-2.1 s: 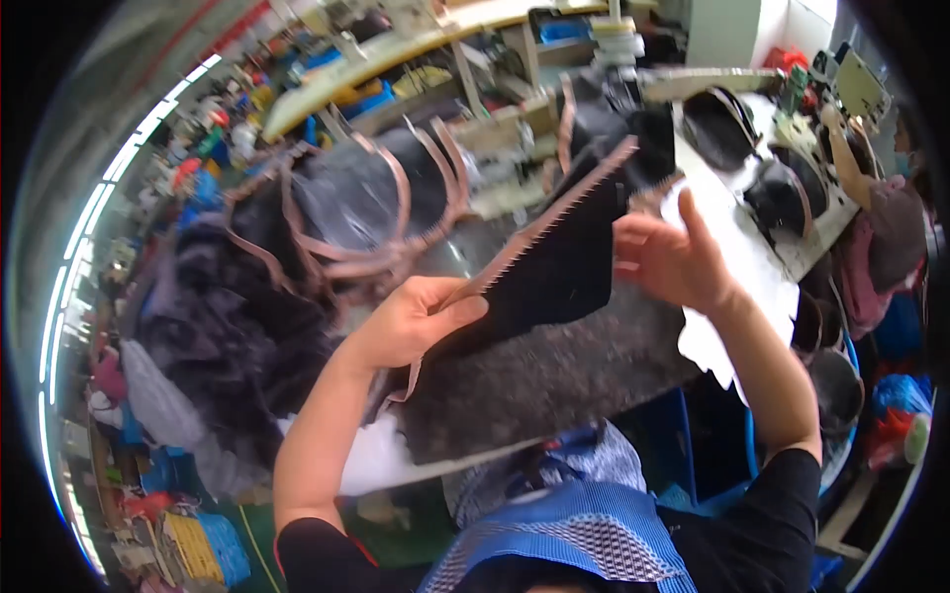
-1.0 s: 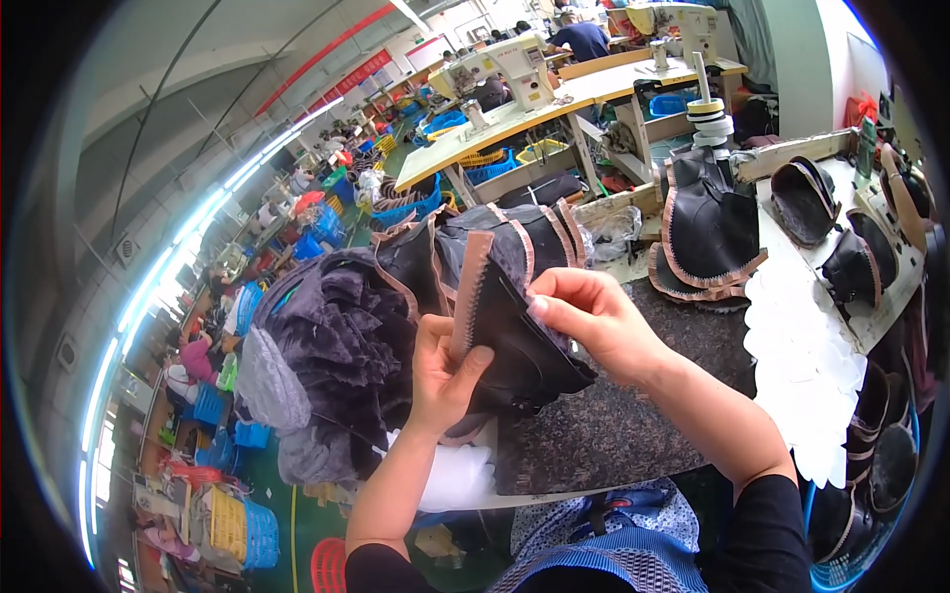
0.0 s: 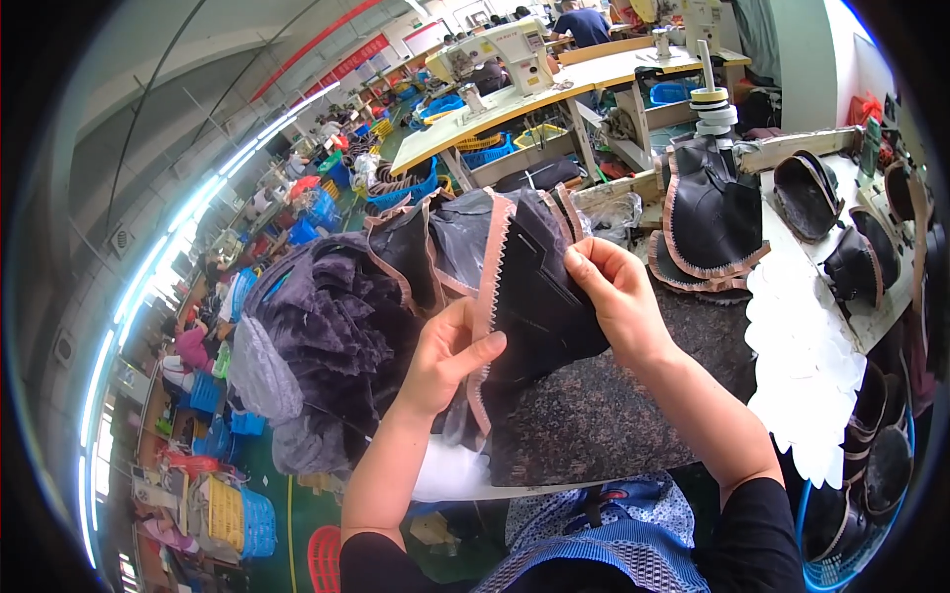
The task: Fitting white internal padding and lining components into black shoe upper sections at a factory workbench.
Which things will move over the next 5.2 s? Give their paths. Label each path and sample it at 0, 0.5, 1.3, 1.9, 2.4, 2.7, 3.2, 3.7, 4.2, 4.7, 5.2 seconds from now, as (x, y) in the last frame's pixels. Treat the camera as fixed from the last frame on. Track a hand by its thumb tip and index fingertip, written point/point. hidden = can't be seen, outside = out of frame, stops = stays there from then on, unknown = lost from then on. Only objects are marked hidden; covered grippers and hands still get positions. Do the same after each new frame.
black shoe upper with tan trim and fur lining: (534, 304) (549, 304) (555, 293) (647, 380) (631, 413) (624, 410) (623, 414) (624, 411) (634, 410) (622, 373) (556, 282)
left hand: (507, 333)/(481, 340) (520, 319)/(488, 326) (537, 330)/(539, 301) (592, 416)/(600, 388) (533, 449)/(510, 436) (525, 401)/(511, 405) (532, 394)/(523, 386) (531, 403)/(521, 395) (548, 367)/(542, 357) (520, 371)/(507, 375) (490, 305)/(515, 284)
right hand: (564, 251)/(562, 270) (555, 277)/(556, 270) (592, 219)/(571, 266) (746, 205)/(746, 196) (633, 447)/(600, 414) (627, 434)/(613, 421) (614, 480)/(586, 436) (580, 502)/(549, 439) (538, 508)/(504, 450) (622, 352)/(636, 343) (569, 226)/(577, 141)

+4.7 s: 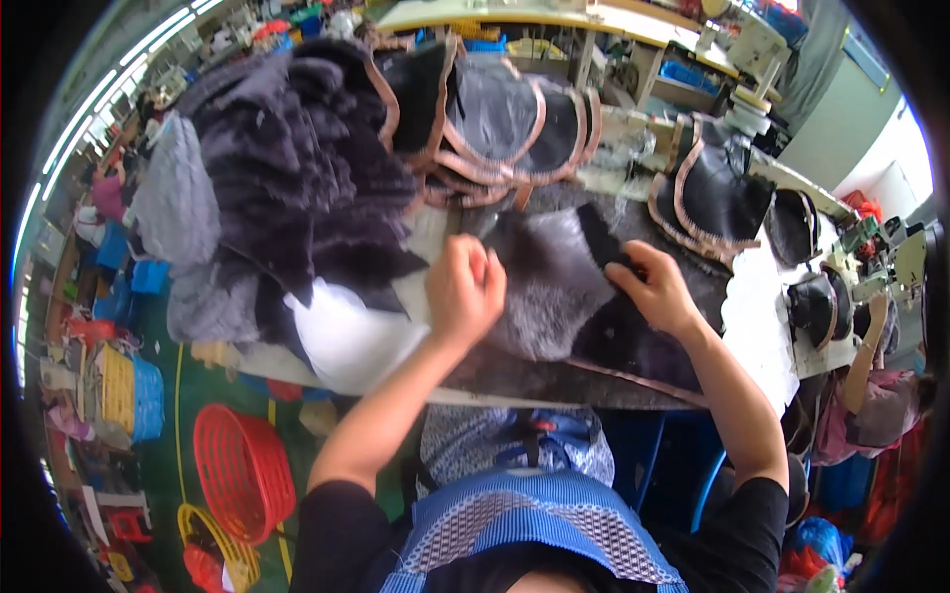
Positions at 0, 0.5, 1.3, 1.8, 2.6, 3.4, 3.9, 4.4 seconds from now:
black shoe upper with tan trim and fur lining: (594, 296) (624, 169) (532, 302) (606, 326) (730, 205) (728, 190) stops
black shoe upper with tan trim: (490, 107) (490, 107) (490, 107) (490, 107) (490, 107) (455, 106) (585, 265) (523, 314)
left hand: (494, 257)/(481, 258) (543, 158)/(568, 151) (542, 221)/(570, 237) (593, 295)/(606, 279) (604, 68)/(617, 34) (510, 83)/(511, 79) (487, 339)/(527, 326) (596, 380)/(620, 334)
right hand: (610, 274)/(625, 270) (708, 119)/(768, 63) (658, 239)/(635, 218) (607, 263)/(607, 283) (812, 194)/(795, 189) (762, 228)/(759, 214) (673, 404)/(669, 381) (644, 320)/(649, 286)

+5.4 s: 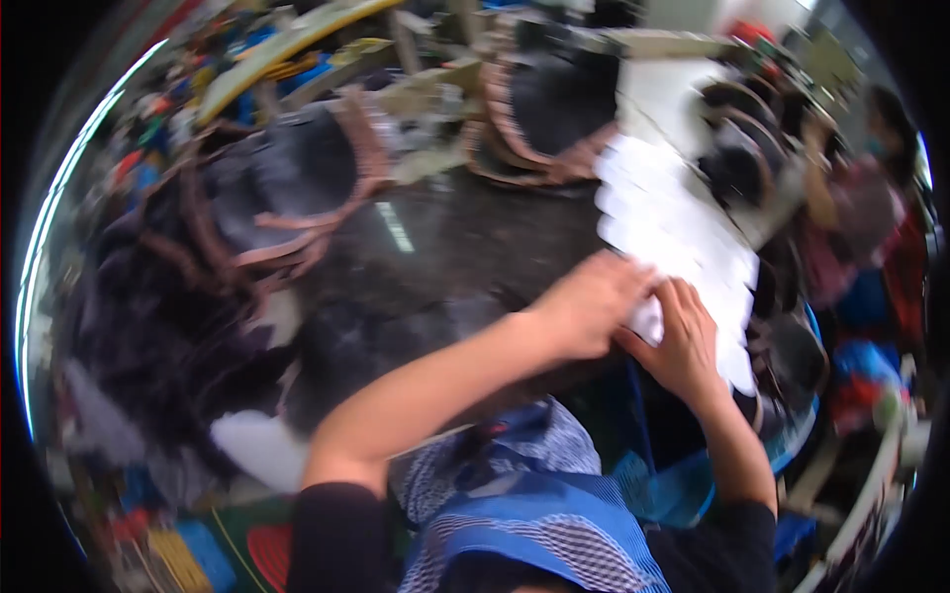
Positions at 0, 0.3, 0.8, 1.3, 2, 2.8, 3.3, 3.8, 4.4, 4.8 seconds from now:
black shoe upper with tan trim: (416, 334) (416, 334) (416, 334) (416, 334) (416, 334) (363, 335) (408, 351) (365, 341) stops
white notched heel padding: (649, 314) (677, 303) (590, 372) (481, 349) (481, 355) hidden hidden hidden hidden hidden
white half-moon toe padding: (264, 448) (264, 448) (264, 448) (264, 448) (264, 448) (264, 448) (264, 448) (264, 448) (282, 466) (278, 466)
left hand: (612, 327)/(653, 270) (608, 343)/(637, 295) (543, 402)/(534, 393) (439, 351)/(438, 369) (475, 400)/(463, 333) (462, 352)/(463, 340) (523, 374)/(519, 367) (308, 467)/(264, 466) stops
right hand: (627, 330)/(653, 296) (693, 285)/(695, 299) (636, 352)/(630, 326) (502, 314)/(513, 330) (506, 371)/(482, 337) (517, 337)/(491, 336) (550, 377)/(529, 364) (310, 445)/(272, 442) (295, 435)/(278, 433) (302, 439)/(296, 438)

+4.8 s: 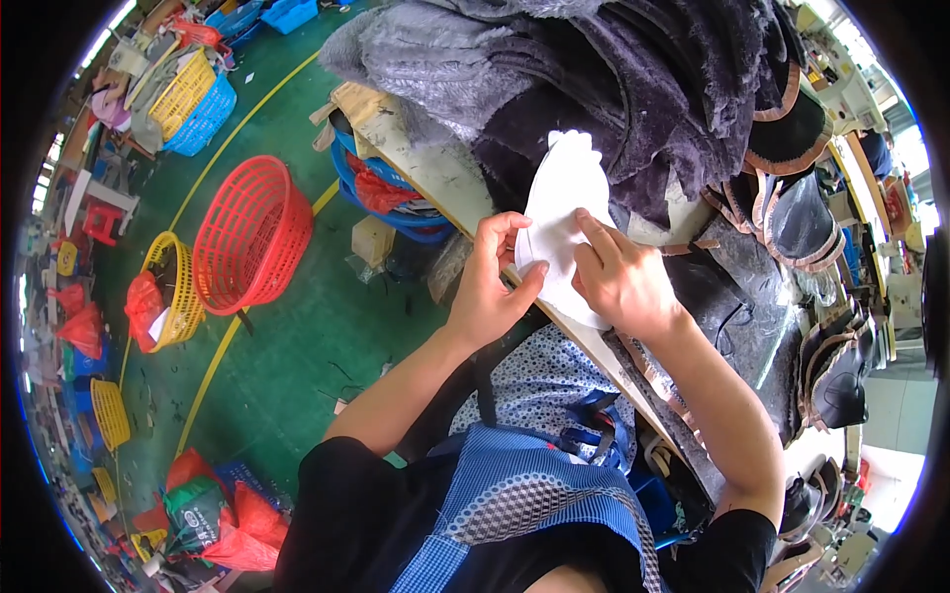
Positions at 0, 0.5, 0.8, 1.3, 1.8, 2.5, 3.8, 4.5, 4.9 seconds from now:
black shoe upper with tan trim: (712, 311) (712, 311) (712, 311) (687, 341) (711, 316) (697, 350) stops
white half-moon toe padding: (561, 245) (634, 236) (618, 319) (683, 323) (648, 301) (660, 296) stops
grey and dark purple fur lining: hidden hidden hidden hidden hidden outside hidden (726, 195) (694, 399)
left hand: (547, 273)/(522, 219) (529, 259)/(531, 235) (620, 344)/(626, 339) (623, 374)/(627, 362) (617, 370)/(636, 338) outside unknown
right hand: (588, 259)/(594, 256) (696, 274)/(688, 272) (631, 411)/(646, 398) (710, 316)/(699, 328) (666, 301)/(665, 309) (720, 284)/(714, 275) unknown

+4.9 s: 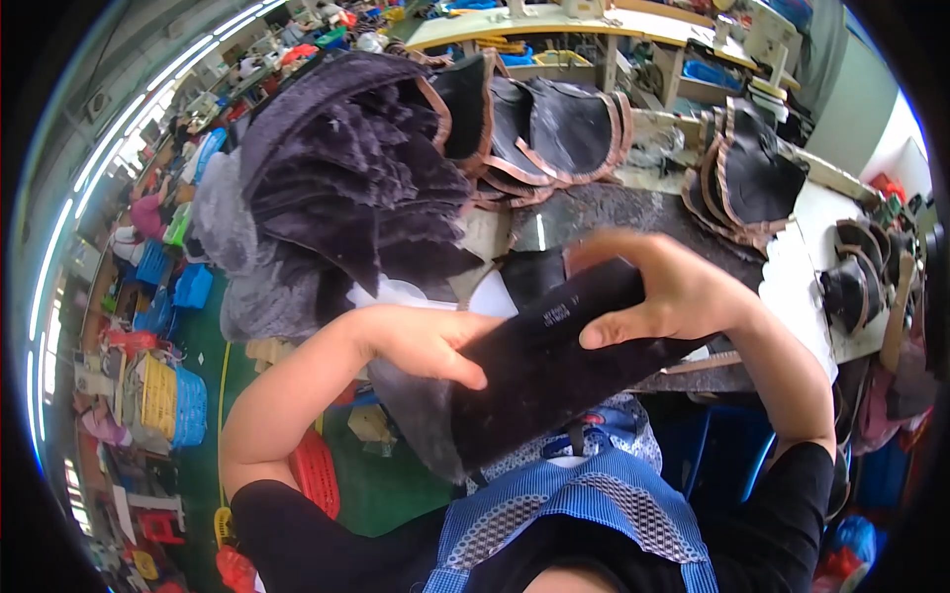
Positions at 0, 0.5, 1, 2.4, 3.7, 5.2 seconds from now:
black shoe upper with tan trim: (534, 279) (534, 279) (534, 279) (655, 273) (576, 262) (572, 233)
grey and dark purple fur lining: (527, 371) (576, 448) (618, 359) (610, 345) (590, 339) (605, 327)
left hand: (485, 397)/(531, 358) (547, 408)/(510, 420) (623, 317)/(599, 311) (593, 319)/(584, 303) (547, 303)/(550, 296) (541, 292)/(536, 280)
right hand: (585, 331)/(576, 264) (643, 401)/(646, 425) (696, 328)/(707, 336) (664, 352)/(648, 324) (605, 329)/(588, 297) (579, 280)/(581, 272)

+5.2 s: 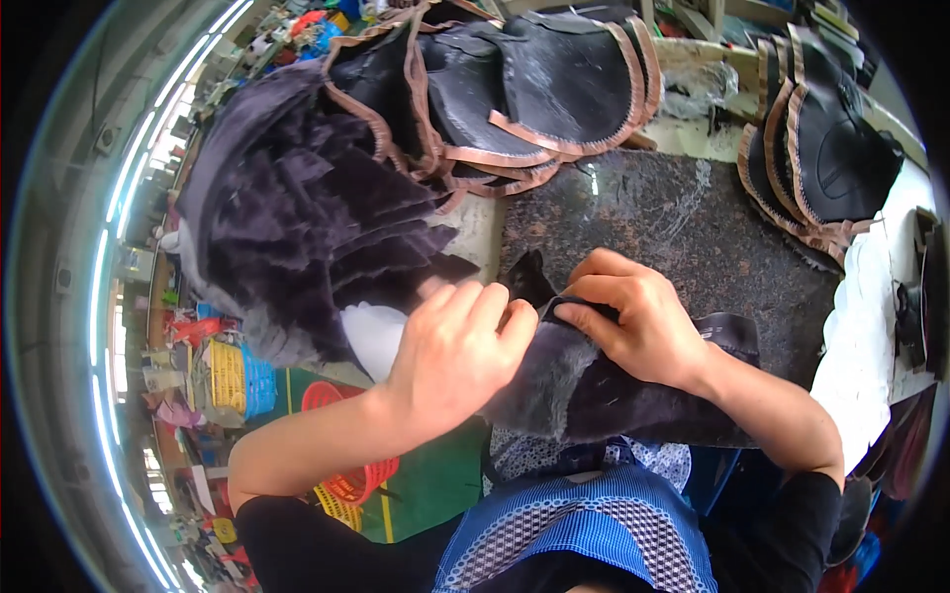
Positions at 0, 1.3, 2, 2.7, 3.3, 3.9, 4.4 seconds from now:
black shoe upper with tan trim: (534, 282) (626, 316) (606, 315) (604, 335) (616, 314) (601, 314) (613, 288)
grey and dark purple fur lining: (594, 385) (607, 437) (587, 415) (582, 410) (590, 418) (585, 410) (637, 360)
left hand: (517, 334)/(505, 325) (623, 330)/(600, 312) (591, 312)/(602, 299) (595, 318)/(598, 301) (589, 318)/(601, 300) (588, 326)/(595, 259) (617, 408)/(643, 345)
right hand: (567, 320)/(574, 302) (659, 351)/(649, 354) (633, 334)/(620, 314) (627, 336)/(605, 322) (617, 333)/(629, 306) (600, 311)/(610, 294) (663, 307)/(677, 284)

